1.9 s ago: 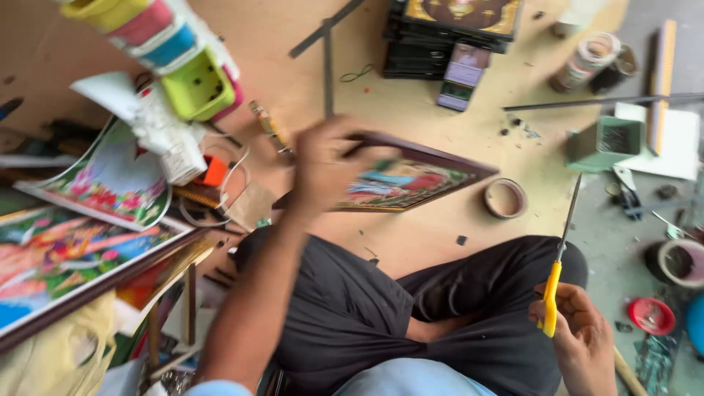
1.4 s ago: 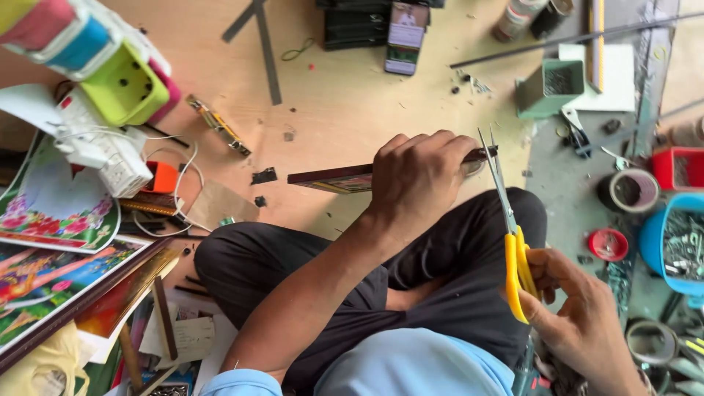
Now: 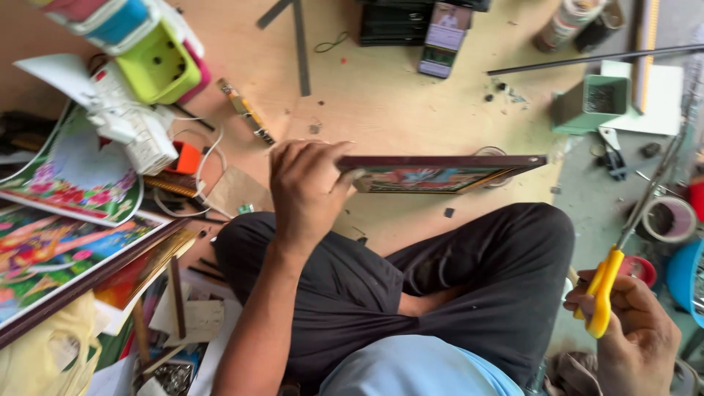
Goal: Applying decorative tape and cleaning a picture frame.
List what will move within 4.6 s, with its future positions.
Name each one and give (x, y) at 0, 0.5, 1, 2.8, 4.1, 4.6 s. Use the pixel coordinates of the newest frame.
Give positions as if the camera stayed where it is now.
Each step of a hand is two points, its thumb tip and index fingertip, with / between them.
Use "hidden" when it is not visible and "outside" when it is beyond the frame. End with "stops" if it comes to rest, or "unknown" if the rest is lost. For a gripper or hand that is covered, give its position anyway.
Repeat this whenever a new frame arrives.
dark wooden picture frame with colorful print: (429, 173) (411, 155) (368, 165) (369, 150) (344, 134) (354, 138)
yellow-handled scissors: (616, 253) (545, 257) (498, 224) hidden hidden hidden
small gray-brown rag: (574, 372) (574, 372) (574, 372) (574, 372) (574, 372) (543, 329)
left hand: (358, 174)/(349, 147) (414, 142)/(407, 116) (448, 162)/(454, 153) (361, 120)/(344, 100) (356, 137)/(341, 118) (367, 141)/(351, 121)
right hand: (584, 296)/(587, 279) (539, 295)/(544, 267) (491, 273)/(514, 253) (670, 373)/(661, 373) (576, 233)/(595, 245) unknown

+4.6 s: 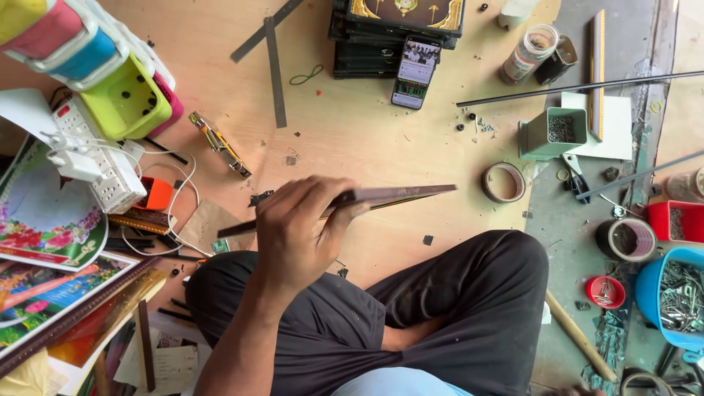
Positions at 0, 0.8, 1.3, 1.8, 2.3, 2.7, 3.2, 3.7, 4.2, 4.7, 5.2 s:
dark wooden picture frame with colorful print: (352, 200) (373, 215) (358, 209) (361, 208) (417, 233) (426, 253) (441, 241) (399, 230) (361, 232) (326, 229) (337, 208)
small gray-brown rag: (537, 365) (395, 207) (442, 211) (465, 206) (551, 256) (452, 273) (541, 255) (497, 242) (445, 257) (381, 242) (399, 214)
left hand: (365, 203)/(349, 184) (386, 217)/(381, 201) (309, 198)/(306, 187) (294, 188)/(291, 174) (326, 230)/(323, 216) (420, 234)/(435, 208) (399, 221)/(400, 203) (345, 212)/(344, 193) (361, 224)/(355, 204) (370, 212)/(363, 190) (337, 211)/(325, 183)

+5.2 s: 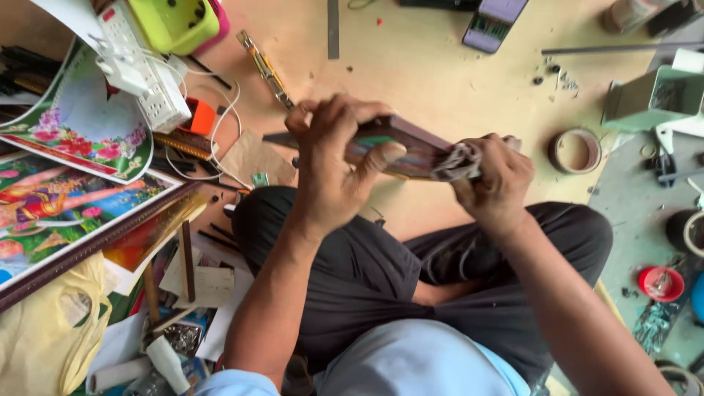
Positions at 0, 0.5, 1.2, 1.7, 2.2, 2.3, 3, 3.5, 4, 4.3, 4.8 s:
dark wooden picture frame with colorful print: (391, 148) (407, 172) (471, 181) (489, 185) (485, 166) (489, 163) (421, 162) (419, 156) (423, 162) (454, 175) (464, 185)
small gray-brown rag: (459, 162) (530, 229) (579, 206) (646, 254) (687, 338) (609, 382) stops
roll of maroon decorative tape: (575, 152) (575, 152) (575, 152) (575, 152) (575, 152) (575, 152) (575, 152) (575, 152) (575, 152) (584, 154) (562, 82)
left hand: (399, 145)/(388, 114) (339, 122)/(329, 109) (421, 163)/(408, 120) (466, 163)/(450, 152) (431, 135)/(426, 123) (457, 137)/(449, 116) (415, 154)/(414, 123) (403, 152)/(404, 128) (407, 151)/(407, 139) (435, 160)/(438, 155) (464, 178)/(449, 145)
right hand: (450, 168)/(465, 153) (513, 195)/(510, 186) (542, 195)/(557, 162) (595, 213)/(601, 198) (672, 323)/(677, 321) (629, 337)/(646, 341) (423, 233)/(421, 221) (408, 233)/(411, 225) (607, 155)/(621, 144) (560, 177)/(575, 165) (589, 65)/(570, 78)

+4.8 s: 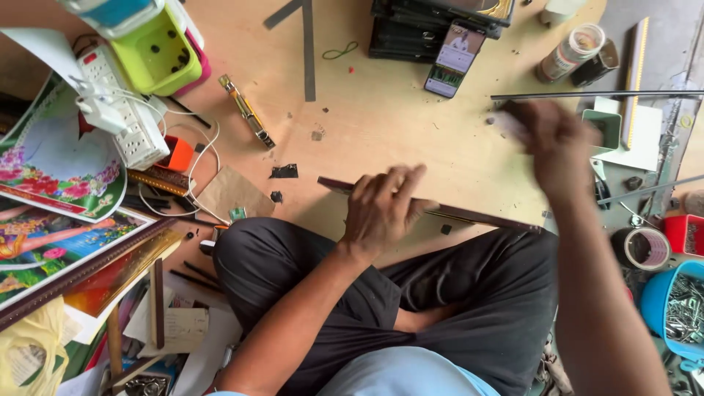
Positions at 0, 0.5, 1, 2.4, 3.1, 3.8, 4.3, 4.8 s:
roll of maroon decorative tape: (517, 119) (410, 151) (426, 135) (410, 112) (405, 145) (418, 149) (417, 150) (402, 121)
left hand: (434, 202)/(420, 171) (409, 138)/(413, 136) (408, 145)/(420, 142) (396, 134)/(392, 125) (409, 147)/(424, 136) (415, 167)/(432, 165) (413, 169)/(429, 164) (416, 153)/(421, 117)
right hand: (538, 103)/(523, 113) (419, 130)/(440, 154) (466, 119)/(425, 116) (462, 115)/(438, 127) (449, 116)/(419, 125) (437, 128)/(437, 137) (435, 129)/(436, 138) (458, 112)/(456, 101)

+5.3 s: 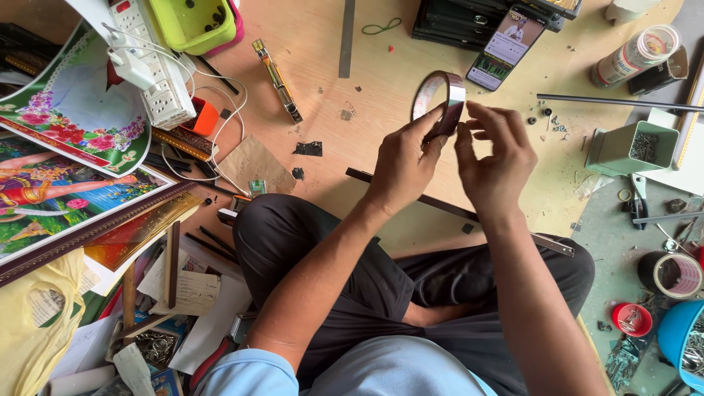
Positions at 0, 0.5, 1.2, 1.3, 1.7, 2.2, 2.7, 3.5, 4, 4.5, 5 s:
dark wooden picture frame with colorful print: (456, 210) (456, 210) (456, 210) (456, 210) (456, 210) (424, 197) (422, 198) (415, 193) (411, 189) (410, 186) (412, 179)
roll of maroon decorative tape: (438, 105) (430, 98) (445, 102) (445, 112) (472, 164) (468, 184) (468, 205) (450, 199) (436, 190) (435, 182) (432, 180)
left hand: (445, 137)/(449, 101) (433, 143)/(445, 100) (453, 126)/(457, 118) (458, 129)/(456, 125) (466, 142)/(459, 139) (348, 138)/(342, 144) (343, 145)/(347, 155) (349, 146)/(351, 157) (349, 145)/(351, 155) (345, 145)/(364, 151) (349, 148)/(360, 148)
right hand: (465, 122)/(470, 105) (460, 123)/(462, 116) (465, 147)/(469, 135) (459, 166)/(472, 143) (458, 185)/(489, 154) (456, 205)/(479, 183) (449, 206)/(457, 178) (430, 192)/(433, 180) (421, 180)/(429, 175) (422, 174)/(430, 172) (421, 173)/(428, 172)

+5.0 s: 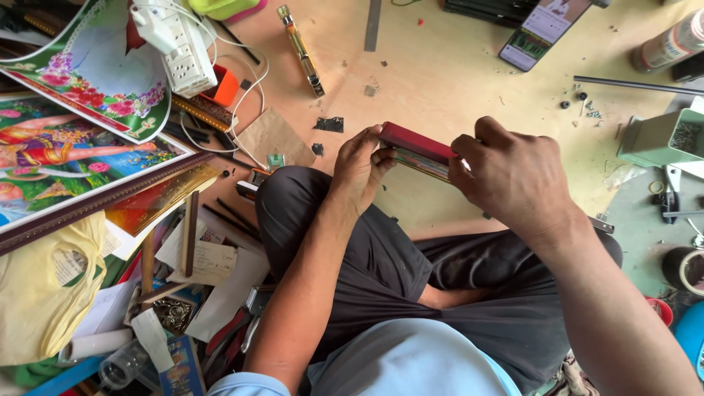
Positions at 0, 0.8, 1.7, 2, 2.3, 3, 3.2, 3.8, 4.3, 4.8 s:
dark wooden picture frame with colorful print: (440, 163) (442, 161) (467, 153) (490, 170) (521, 181) (540, 179) (538, 178) (542, 173) (530, 172) (519, 169)
roll of maroon decorative tape: (468, 163) (470, 162) (498, 150) (521, 156) (644, 197) (687, 256) (673, 253) (664, 247) (659, 249) (646, 243)
left hand: (377, 129)/(387, 129) (417, 142)/(376, 112) (415, 113)/(395, 85) (457, 149)/(456, 103) (457, 151)/(458, 104) (459, 158)/(475, 113) (455, 158)/(477, 115) (461, 163)/(496, 126) (580, 235)/(626, 214) (598, 239)/(644, 223)
right hand: (456, 155)/(463, 154) (457, 156)/(467, 154) (484, 141)/(491, 137) (505, 144)/(509, 135) (611, 192)/(620, 176) (649, 241)/(664, 236) (636, 243)/(645, 238) (627, 239)/(641, 236) (619, 238)/(648, 231) (616, 232)/(655, 229)

